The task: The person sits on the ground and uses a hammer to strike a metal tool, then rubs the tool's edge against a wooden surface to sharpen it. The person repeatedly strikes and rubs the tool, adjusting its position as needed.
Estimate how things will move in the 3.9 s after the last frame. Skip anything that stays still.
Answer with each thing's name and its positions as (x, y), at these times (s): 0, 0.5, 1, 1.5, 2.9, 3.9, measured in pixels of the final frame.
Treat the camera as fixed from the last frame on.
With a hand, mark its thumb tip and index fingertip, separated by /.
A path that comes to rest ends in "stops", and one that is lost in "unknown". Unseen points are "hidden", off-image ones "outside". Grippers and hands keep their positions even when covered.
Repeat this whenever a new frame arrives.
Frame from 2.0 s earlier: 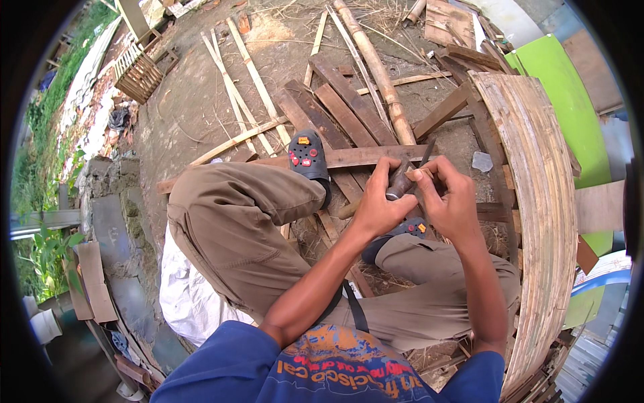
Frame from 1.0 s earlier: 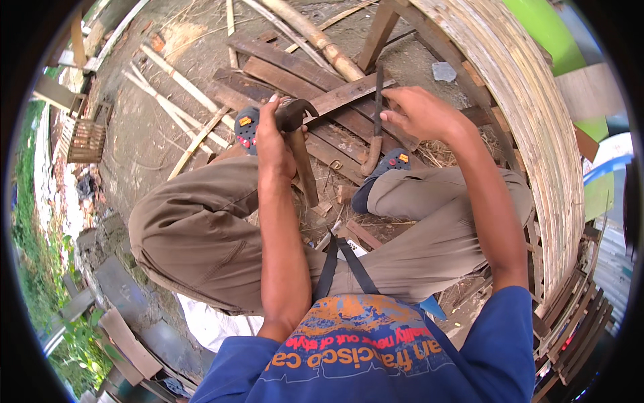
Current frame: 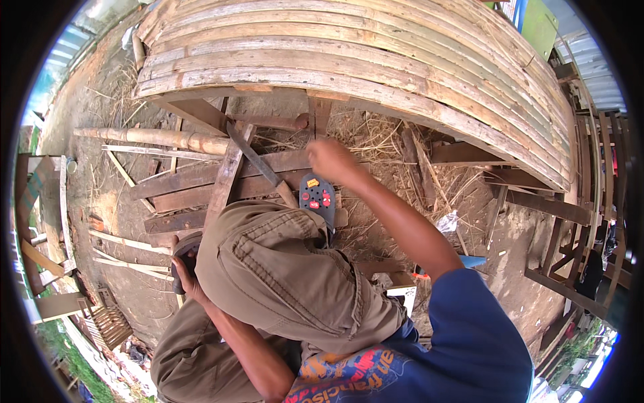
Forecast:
claw hammer with wooden handle: (185, 258) (215, 227) (220, 225) (188, 248) (181, 284) (174, 298)
small wooden wedge: hidden hidden hidden hidden (206, 302) (170, 312)
left hand: (174, 258)/(174, 238) (189, 217)/(190, 208) (201, 215)/(201, 210) (205, 227)/(204, 221) (148, 282)/(160, 264) (170, 280)/(148, 277)
right hand: (311, 158)/(308, 155) (356, 139)/(356, 131) (355, 138)/(357, 134) (311, 158)/(318, 160) (211, 304)/(207, 294) (171, 316)/(168, 305)

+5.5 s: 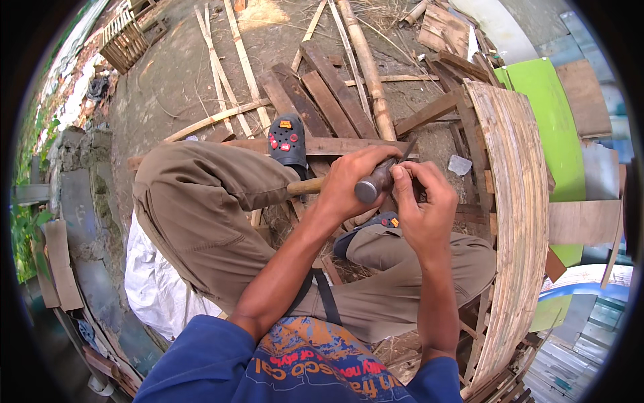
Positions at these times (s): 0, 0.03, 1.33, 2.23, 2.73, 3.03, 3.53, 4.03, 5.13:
claw hammer with wooden handle: (372, 183) (372, 182) (368, 176) (366, 185) (370, 193) (368, 193) (360, 188) (357, 186) (347, 176)
small wooden wedge: hidden hidden (401, 177) (389, 180) (389, 187) (386, 186) (379, 182) (378, 180) (370, 173)
left hand: (389, 181)/(397, 151) (389, 179)/(396, 150) (389, 182)/(397, 149) (382, 187)/(390, 158) (387, 197)/(394, 168) (378, 194)/(390, 171) (368, 191)/(379, 169) (366, 190)/(376, 169) (367, 186)/(374, 164)
right hand: (397, 168)/(402, 166) (397, 167)/(402, 164) (404, 189)/(405, 175) (398, 188)/(396, 180) (400, 194)/(399, 189) (395, 193)/(393, 186) (388, 187)/(385, 183) (385, 185)/(383, 180) (377, 175)/(375, 172)

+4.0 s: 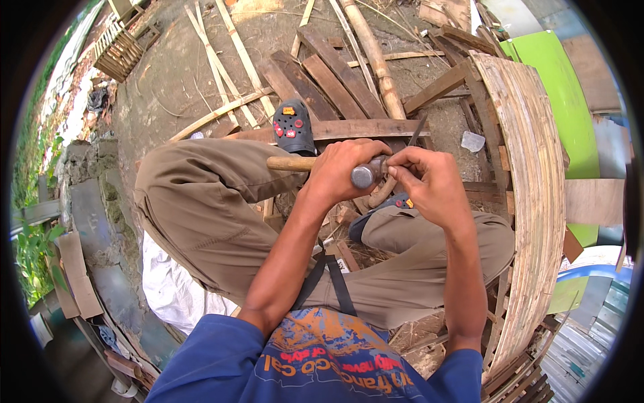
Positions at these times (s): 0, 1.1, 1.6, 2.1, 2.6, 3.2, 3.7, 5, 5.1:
claw hammer with wooden handle: (366, 173) (355, 163) (353, 153) (349, 144) (349, 145) (352, 144) (325, 124) (341, 128) (335, 130)
machete with wooden handle: (416, 135) (416, 135) (416, 135) (416, 135) (406, 153) (412, 148) (408, 136) (398, 126) (396, 139)
small wooden wedge: (387, 166) (378, 159) (383, 146) (370, 133) hidden hidden (336, 111) (358, 123) (362, 125)
left hand: (376, 176)/(385, 154) (377, 172)/(382, 149) (381, 161)/(386, 132) (392, 157)/(387, 131) (329, 163)/(376, 131) (376, 169)/(368, 128) (361, 126)/(335, 111) (366, 132)/(349, 115) (360, 129)/(343, 111)
right hand: (395, 171)/(393, 166) (386, 160)/(384, 157) (385, 159)/(381, 128) (428, 116)/(434, 115) (377, 177)/(399, 181) (390, 166)/(397, 172) (390, 195)/(399, 197) (390, 153)/(402, 156) (387, 159)/(399, 161)

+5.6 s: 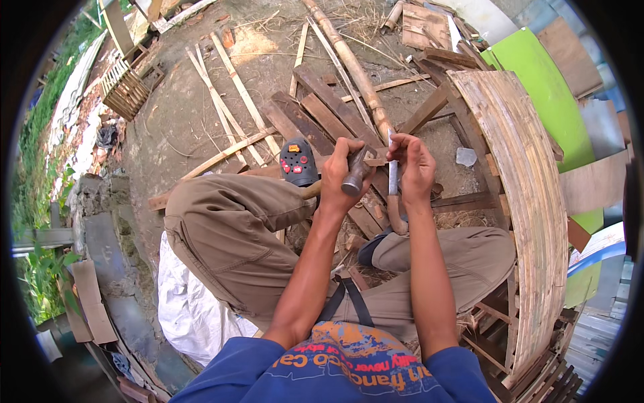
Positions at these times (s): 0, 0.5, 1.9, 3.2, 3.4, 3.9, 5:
claw hammer with wooden handle: (354, 174) (365, 168) (353, 164) hidden hidden (301, 224) hidden
machete with wooden handle: (393, 179) (401, 159) (400, 132) (399, 160) (393, 170) (403, 160) (516, 186)
small wooden wedge: (376, 162) hidden (382, 151) (367, 178) (362, 176) hidden (496, 176)
left hand: (372, 165)/(359, 146) (378, 161)/(364, 147) (369, 162)/(353, 148) (363, 173)/(363, 173) (358, 166)/(361, 165) (382, 118)/(381, 114) (491, 172)/(498, 170)
right hand: (401, 142)/(391, 141) (377, 154)/(382, 152) (399, 143)/(388, 132) (372, 174)/(374, 174) (379, 202)/(395, 198) (388, 197)/(393, 198) (469, 201)/(466, 207)

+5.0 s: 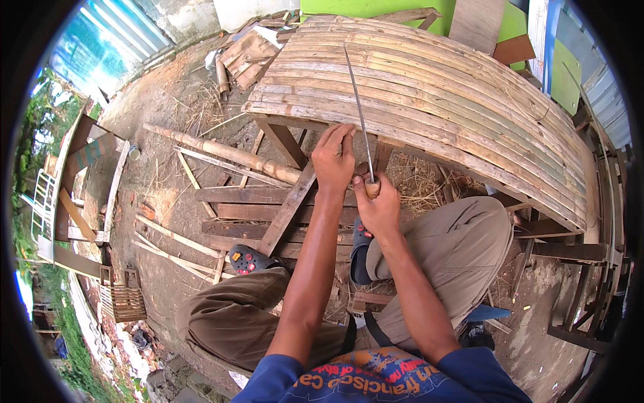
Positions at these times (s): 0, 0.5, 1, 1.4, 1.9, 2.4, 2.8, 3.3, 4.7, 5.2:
machete with wooden handle: (362, 126) (339, 130) (338, 135) (327, 133) (319, 133) (302, 135) (295, 137) (281, 140) (319, 136) (299, 136)
right hand: (356, 179)/(364, 181) (355, 179)/(365, 184) (357, 178)/(368, 184) (357, 179)/(368, 186) (357, 178)/(367, 184) (356, 179)/(368, 187) (358, 180)/(368, 186) (358, 180)/(368, 185) (361, 182)/(367, 190) (366, 184)/(372, 192)

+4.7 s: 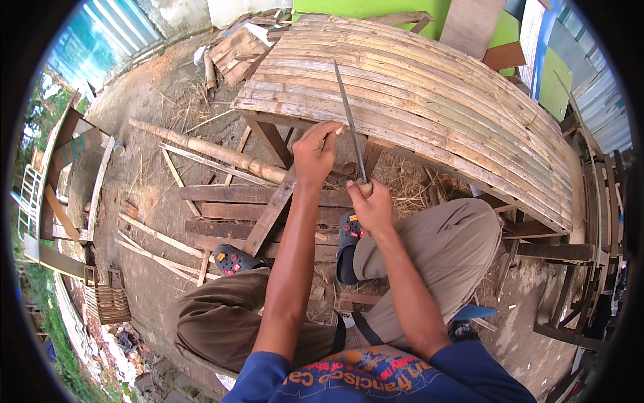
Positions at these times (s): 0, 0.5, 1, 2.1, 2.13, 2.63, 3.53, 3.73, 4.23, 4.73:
claw hammer with wooden handle: hidden hidden hidden (305, 290) (305, 290) (304, 280) (301, 259) (283, 223) (253, 224) (255, 223)
machete with wooden handle: (352, 131) (348, 128) (334, 149) (285, 242) (283, 242) (249, 242) stops
small wooden wedge: (342, 129) (342, 127) (340, 126) (281, 235) (285, 237) (311, 241) (293, 212) (256, 166) (266, 209) (269, 215)
left hand: (335, 131)/(338, 122) (336, 130)/(339, 121) (333, 129)/(334, 121) (281, 233)/(280, 231) (286, 237)/(284, 236) (307, 244)/(308, 244) (311, 262)/(300, 256) (308, 224)/(294, 214) (298, 207)/(280, 202) (305, 216)/(293, 202)
right hand: (349, 182)/(356, 191) (355, 185)/(361, 192) (353, 188)/(359, 196) (344, 227)/(357, 217) (343, 227)/(356, 216) (311, 236)/(314, 237) (294, 211)/(295, 207) (260, 169)/(261, 163) (278, 200)/(262, 194) (287, 207)/(263, 209)

